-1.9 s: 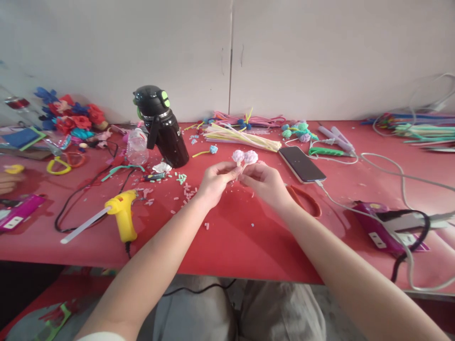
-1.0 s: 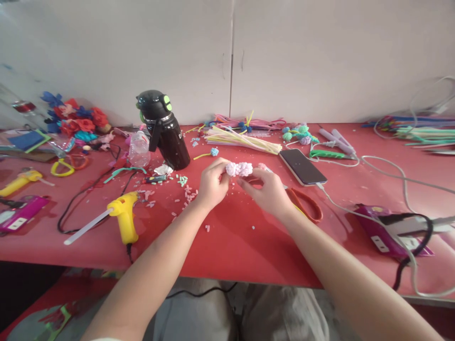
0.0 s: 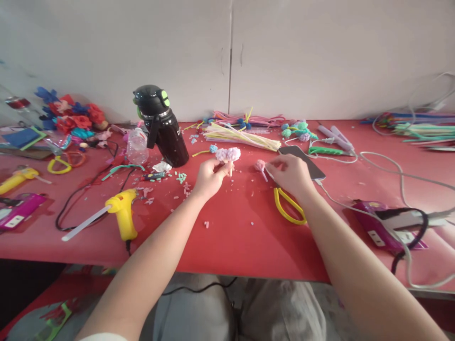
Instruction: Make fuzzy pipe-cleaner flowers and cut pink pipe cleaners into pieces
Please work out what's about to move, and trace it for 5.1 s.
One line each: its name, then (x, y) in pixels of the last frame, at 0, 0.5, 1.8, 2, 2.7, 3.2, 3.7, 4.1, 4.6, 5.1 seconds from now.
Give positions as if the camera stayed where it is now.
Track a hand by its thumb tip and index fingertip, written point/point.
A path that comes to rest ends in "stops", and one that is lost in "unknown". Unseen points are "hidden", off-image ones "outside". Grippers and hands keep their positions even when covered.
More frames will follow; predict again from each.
pale pink pipe-cleaner flower pair: (228, 154) (226, 152) (237, 164) (238, 161) (227, 151) (241, 158) (240, 160) (239, 167) (237, 169) (217, 154)
darker pink pipe-cleaner flower: (260, 166) (259, 149) (254, 165) (255, 163) (249, 165) (246, 168) (248, 167) (245, 178) (245, 178) (229, 159)
left hand: (236, 161)/(229, 174) (237, 159)/(232, 172) (240, 168)/(236, 172) (243, 169)/(237, 169) (237, 162)/(232, 169) (241, 169)/(242, 172) (241, 171)/(241, 173) (229, 173)/(239, 175) (229, 177)/(233, 183) (220, 162)/(219, 165)
right hand: (266, 164)/(268, 166) (255, 161)/(259, 168) (239, 171)/(238, 170) (240, 168)/(239, 166) (241, 170)/(244, 173) (240, 175)/(243, 176) (240, 174)/(246, 170) (238, 184)/(242, 162) (239, 183)/(239, 161) (235, 182)/(239, 155)

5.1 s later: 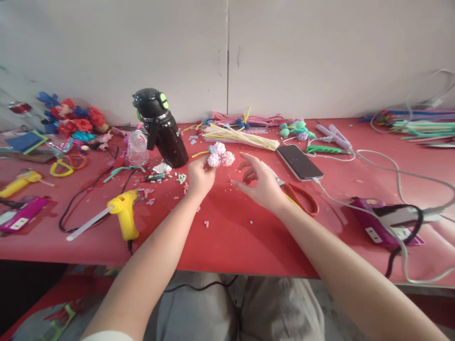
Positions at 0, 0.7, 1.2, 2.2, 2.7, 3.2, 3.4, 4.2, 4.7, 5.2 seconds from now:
pale pink pipe-cleaner flower pair: (216, 154) (193, 144) (198, 156) stops
darker pink pipe-cleaner flower: (227, 159) (202, 148) (204, 160) stops
bundle of pastel pipe cleaners: (240, 137) (240, 137) (240, 137) (240, 137) (240, 137) (240, 137) (240, 137) (232, 130) (239, 145) (228, 156)
left hand: (219, 162)/(219, 166) (193, 154)/(194, 162) (190, 165)/(195, 169) (214, 160)/(213, 167) (239, 180)/(243, 149) (248, 160)/(270, 166) (228, 153)/(232, 152) (222, 162)/(221, 161) (233, 156)/(235, 156) (236, 161)/(230, 157)
right hand: (234, 182)/(238, 155) (240, 178)/(237, 171) (238, 180)/(235, 174) (233, 176)/(240, 188) (233, 194)/(240, 146) (259, 151)/(259, 136) (249, 156)/(254, 143) (256, 131)/(251, 128) (251, 158)/(242, 157) (232, 174)/(235, 176)

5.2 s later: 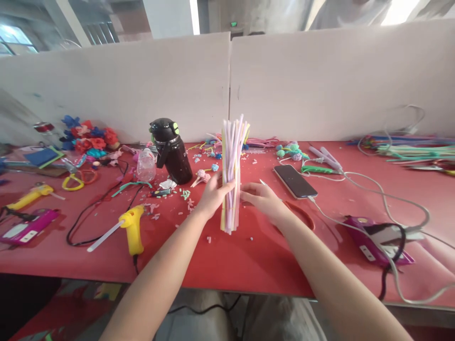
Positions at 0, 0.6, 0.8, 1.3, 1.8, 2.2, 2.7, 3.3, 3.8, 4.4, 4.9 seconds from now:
bundle of pastel pipe cleaners: (232, 175) (241, 180) (240, 183) (238, 182) (237, 182) (238, 179) (240, 182) (240, 185) (238, 181) stops
left hand: (238, 180)/(233, 176) (240, 178)/(242, 182) (239, 177)/(241, 181) (246, 185)/(240, 176) (237, 187)/(240, 177) (243, 188)/(242, 176) (240, 187)/(243, 177) (246, 187)/(245, 178) (243, 182)/(239, 175) (241, 185)/(236, 175) (239, 187)/(233, 177)
right hand: (235, 192)/(238, 193) (245, 178)/(248, 184) (245, 180)/(247, 184) (241, 183)/(243, 189) (244, 182)/(247, 190) (242, 184)/(246, 191) (243, 183)/(247, 188) (244, 184)/(244, 190) (246, 182)/(247, 192) (244, 182)/(248, 192) (245, 187)/(244, 189)

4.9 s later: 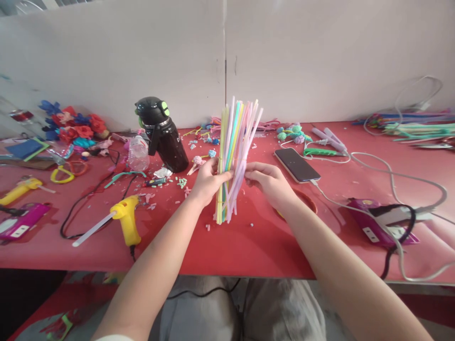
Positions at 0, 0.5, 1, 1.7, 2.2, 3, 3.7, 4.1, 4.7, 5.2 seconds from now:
bundle of pastel pipe cleaners: (232, 163) (232, 166) (234, 168) (235, 164) (230, 169) (233, 172) (207, 166) (217, 161) (229, 163) (236, 167)
small bunch of pink pipe cleaners: hidden hidden hidden hidden hidden hidden (307, 127) (262, 165) (249, 187) (249, 187)
left hand: (236, 172)/(230, 162) (234, 177)/(232, 166) (245, 171)/(239, 166) (242, 171)/(237, 163) (242, 175)/(235, 164) (239, 180)/(236, 165) (213, 164)/(212, 161) (219, 160)/(225, 157) (231, 171)/(234, 168) (239, 179)/(243, 172)
right hand: (243, 173)/(242, 174) (237, 175)/(240, 176) (241, 173)/(245, 175) (241, 175)/(242, 180) (242, 172)/(241, 178) (240, 176)/(242, 178) (298, 140)/(297, 146) (261, 164)/(259, 167) (253, 158)/(250, 172) (251, 160)/(252, 169)

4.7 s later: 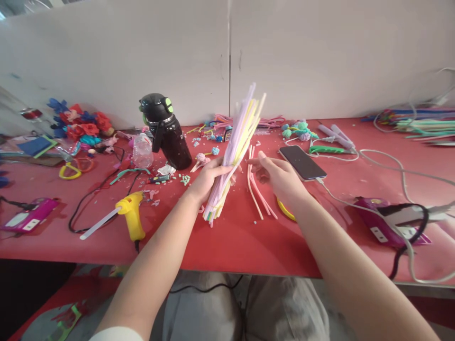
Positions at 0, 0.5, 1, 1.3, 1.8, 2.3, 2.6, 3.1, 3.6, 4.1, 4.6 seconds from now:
bundle of pastel pipe cleaners: (232, 159) (240, 164) (239, 163) (238, 163) (226, 159) (225, 160) (225, 159) (239, 170) (220, 155) stops
small bunch of pink pipe cleaners: (252, 184) (252, 184) (252, 184) (252, 184) (252, 184) (252, 184) (252, 184) (252, 184) (252, 184) (251, 180) (257, 192)
single light pink pipe cleaner: hidden hidden (249, 161) (282, 146) (294, 168) (255, 193) (255, 193) (255, 193) (255, 193) (255, 191) (253, 187)
left hand: (234, 167)/(237, 164) (242, 176)/(247, 169) (240, 174)/(243, 168) (238, 173)/(242, 166) (230, 167)/(230, 162) (229, 166)/(229, 163) (222, 160)/(228, 160) (247, 178)/(245, 161) (227, 158)/(224, 150) stops
right hand: (257, 154)/(253, 169) (254, 156)/(255, 166) (268, 150)/(266, 149) (315, 136)/(314, 135) (306, 145)/(307, 139) (270, 169)/(264, 166) (271, 166)/(266, 165) (251, 163)/(249, 167) (260, 154)/(265, 166) (249, 185)/(254, 186) (256, 174)/(256, 177)

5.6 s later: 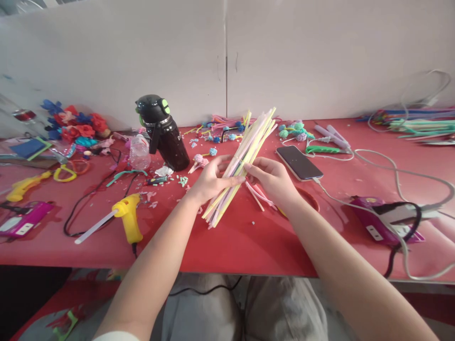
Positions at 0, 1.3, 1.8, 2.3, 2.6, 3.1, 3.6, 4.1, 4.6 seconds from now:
bundle of pastel pipe cleaners: (238, 170) (239, 164) (238, 165) (218, 156) (217, 156) (214, 154) (213, 159) (248, 162) (239, 108)
single light pink pipe cleaner: hidden hidden (241, 167) (241, 181) (257, 170) (279, 151) (274, 159) (257, 165) (238, 172)
left hand: (245, 179)/(238, 157) (244, 174)/(237, 162) (241, 173)/(234, 160) (221, 161)/(213, 152) (219, 162)/(211, 152) (216, 162)/(209, 151) (217, 161)/(209, 152) (249, 179)/(249, 155) (209, 156)/(211, 142)
right hand: (243, 163)/(246, 171) (239, 170)/(243, 173) (241, 166)/(245, 173) (238, 179)/(240, 176) (253, 159)/(253, 164) (278, 151)/(281, 159) (268, 157)/(269, 167) (245, 161)/(245, 159) (249, 97)/(248, 103)

